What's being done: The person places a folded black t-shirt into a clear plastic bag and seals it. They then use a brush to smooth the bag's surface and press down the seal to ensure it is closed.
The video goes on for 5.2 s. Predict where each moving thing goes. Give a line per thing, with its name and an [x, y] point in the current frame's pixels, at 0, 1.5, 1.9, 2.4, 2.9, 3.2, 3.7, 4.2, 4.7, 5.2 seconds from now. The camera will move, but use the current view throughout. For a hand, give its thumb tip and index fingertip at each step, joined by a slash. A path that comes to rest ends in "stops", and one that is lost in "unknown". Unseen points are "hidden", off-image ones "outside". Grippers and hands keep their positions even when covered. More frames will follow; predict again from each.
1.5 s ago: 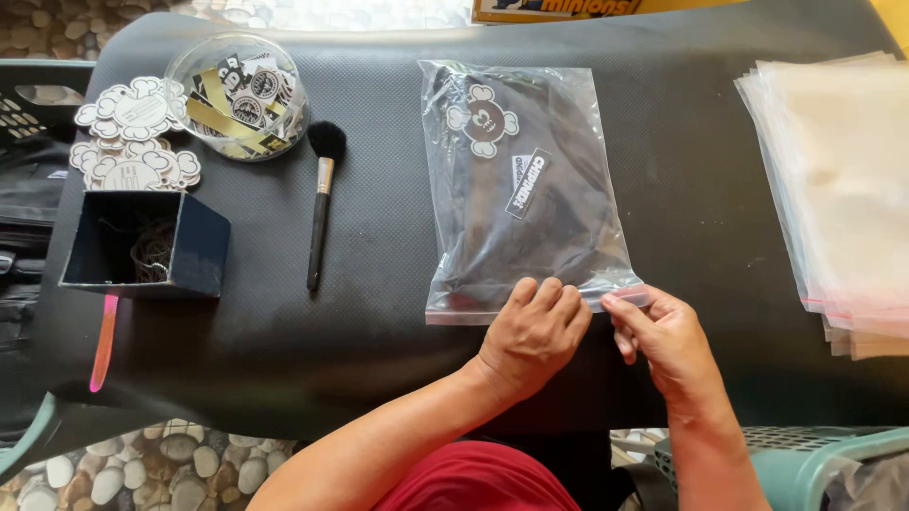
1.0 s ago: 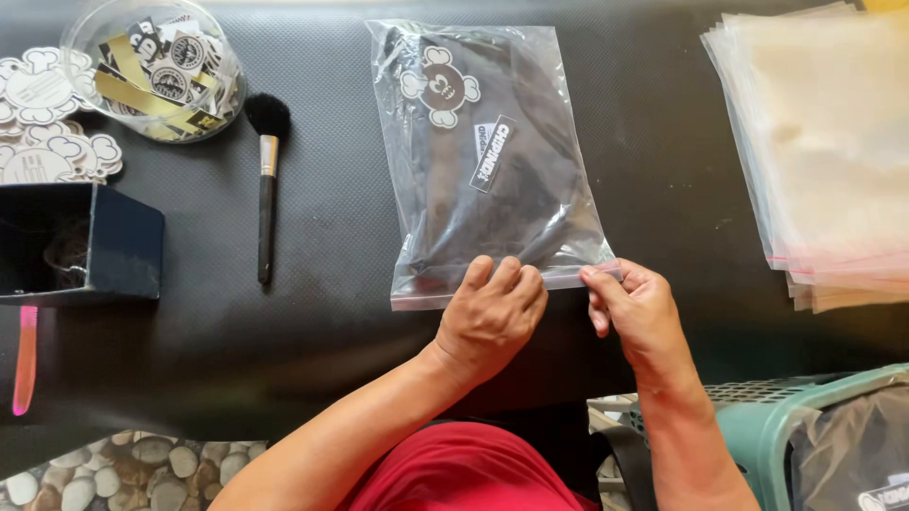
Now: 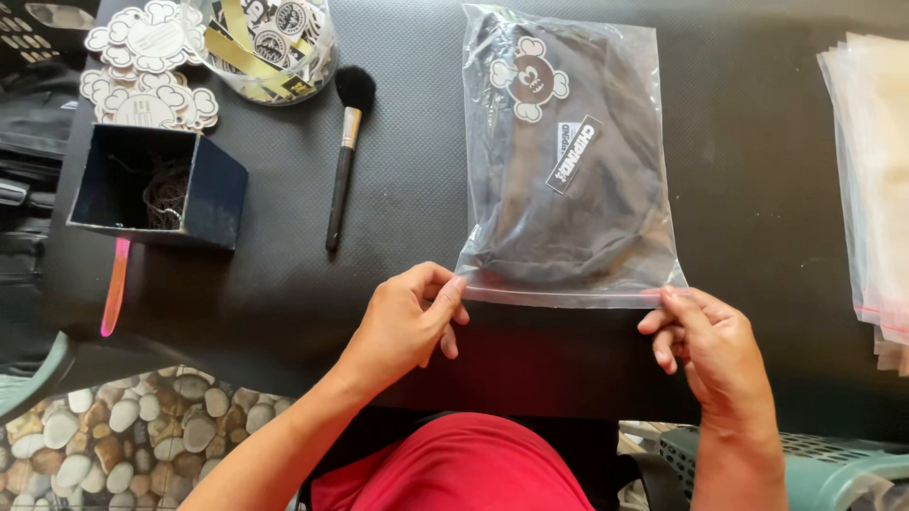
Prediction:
clear zip bag containing folded black fabric: [568, 160] [576, 152] [572, 144] [567, 145] stops
left hand: [464, 282]/[463, 303] [483, 262]/[487, 274] [472, 247]/[472, 262] [468, 240]/[457, 251] [461, 250]/[453, 267] [460, 238]/[452, 247] [463, 249]/[455, 263] [447, 256]/[423, 256] [499, 246]/[465, 209] [490, 251]/[451, 211]
right hand: [669, 290]/[644, 296] [555, 276]/[526, 303] [543, 291]/[524, 307] [551, 285]/[550, 257] [533, 285]/[539, 252] [547, 287]/[533, 266] [569, 290]/[562, 273] [570, 293]/[564, 279] [570, 294]/[564, 277] [584, 299]/[580, 280]

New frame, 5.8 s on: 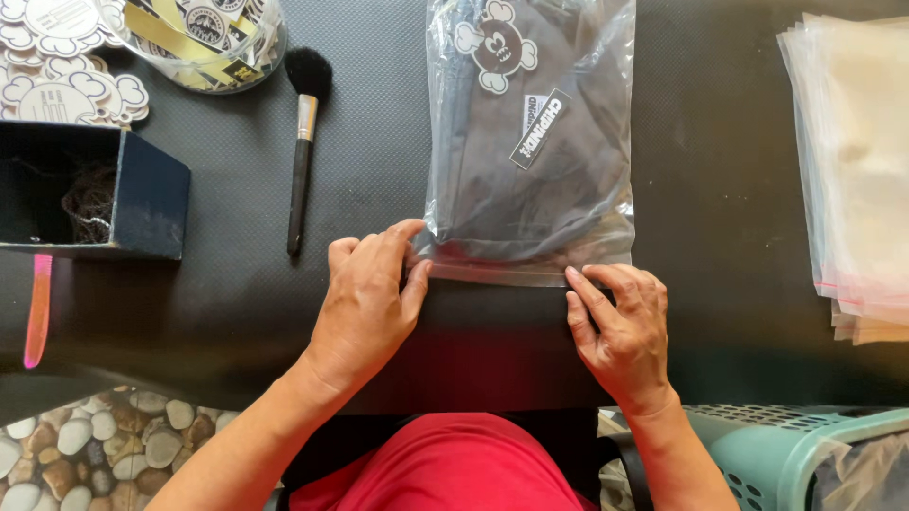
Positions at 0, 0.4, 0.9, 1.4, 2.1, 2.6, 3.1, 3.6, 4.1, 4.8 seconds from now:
left hand: [430, 265]/[425, 226] [426, 265]/[421, 221] [419, 273]/[425, 230] [449, 294]/[460, 270] [490, 313]/[493, 275] [498, 315]/[491, 280] [501, 319]/[493, 284] [503, 321]/[495, 283] [529, 324]/[513, 274] [530, 324]/[513, 274]
right hand: [572, 294]/[569, 275] [571, 295]/[562, 273] [535, 320]/[547, 277] [530, 322]/[541, 280] stops

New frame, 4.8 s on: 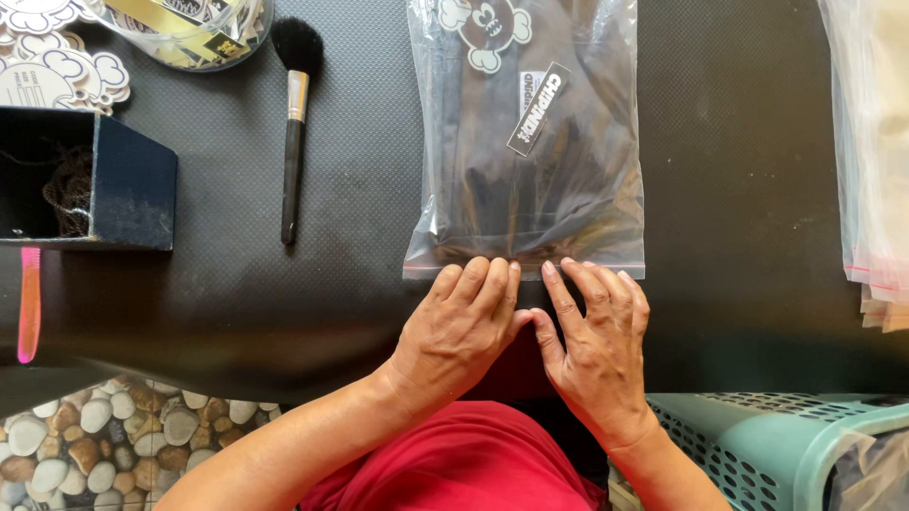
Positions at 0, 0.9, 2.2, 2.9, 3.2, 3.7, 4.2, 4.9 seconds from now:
right hand: [534, 312]/[546, 266] [537, 311]/[564, 262] [541, 312]/[577, 263] [548, 308]/[572, 268] [556, 306]/[584, 266] [550, 300]/[561, 266] [549, 301]/[553, 264] [548, 300]/[547, 261]

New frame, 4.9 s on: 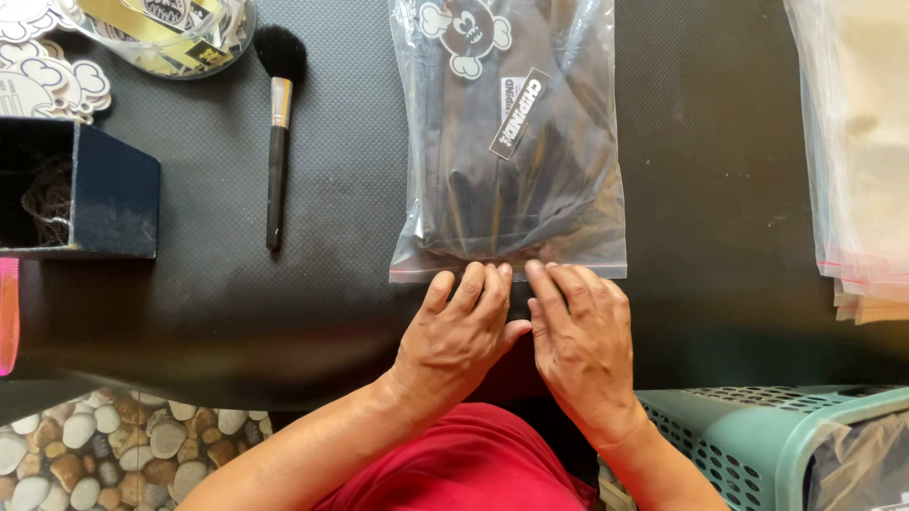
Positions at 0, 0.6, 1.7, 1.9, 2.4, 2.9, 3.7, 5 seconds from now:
left hand: [529, 322]/[506, 267] [525, 322]/[508, 270] [525, 325]/[506, 266] [525, 326]/[507, 266] [508, 324]/[486, 272] [490, 315]/[459, 275] [410, 263]/[400, 285] [413, 266]/[414, 282]
right hand: [533, 302]/[531, 263] [533, 306]/[521, 266] [537, 309]/[520, 268] [538, 309]/[521, 269] [535, 309]/[513, 273] [535, 309]/[513, 273] [534, 296]/[542, 265] [444, 277]/[447, 272]

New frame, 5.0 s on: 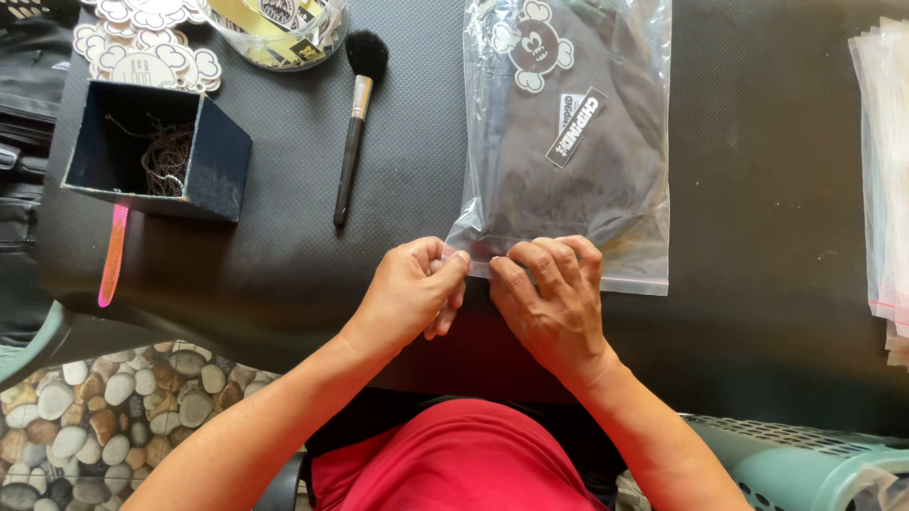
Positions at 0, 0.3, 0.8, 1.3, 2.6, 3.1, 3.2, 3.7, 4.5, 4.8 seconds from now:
left hand: [463, 256]/[461, 272] [458, 266]/[452, 275] [466, 269]/[471, 266] [466, 265]/[468, 263] [468, 268]/[467, 268] [473, 268]/[474, 267] [473, 267]/[475, 265] [475, 268]/[479, 263] [476, 265]/[472, 265] [487, 268]/[489, 261]
right hand: [493, 267]/[496, 262] [495, 265]/[499, 265] [495, 266]/[499, 267] [491, 266]/[497, 265] [501, 271]/[502, 262] [505, 279]/[503, 267] [505, 279]/[504, 268] [512, 279]/[511, 265] [540, 279]/[537, 267] [536, 281]/[533, 272]

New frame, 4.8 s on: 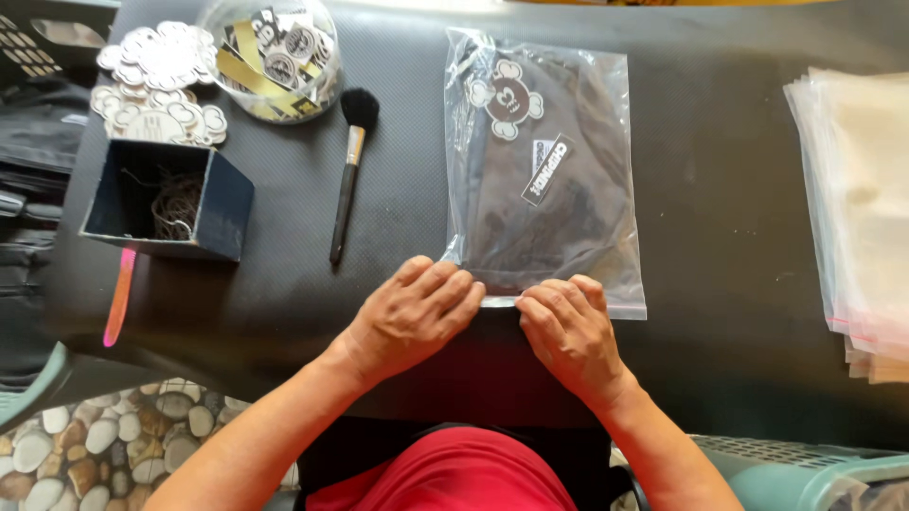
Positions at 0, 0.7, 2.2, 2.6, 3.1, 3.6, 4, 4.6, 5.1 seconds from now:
left hand: [473, 298]/[474, 291] [488, 295]/[482, 298] [501, 295]/[495, 301] [497, 297]/[494, 305] [483, 301]/[480, 302] [454, 306]/[428, 269] [433, 288]/[424, 258] [429, 289]/[416, 257] [444, 289]/[434, 258]
right hand: [519, 308]/[516, 300] [538, 298]/[539, 295] [546, 300]/[548, 300] [567, 296]/[564, 297] [592, 303]/[585, 304] [655, 307]/[651, 282] [610, 311]/[628, 279] [541, 333]/[548, 304] [521, 330]/[528, 305]

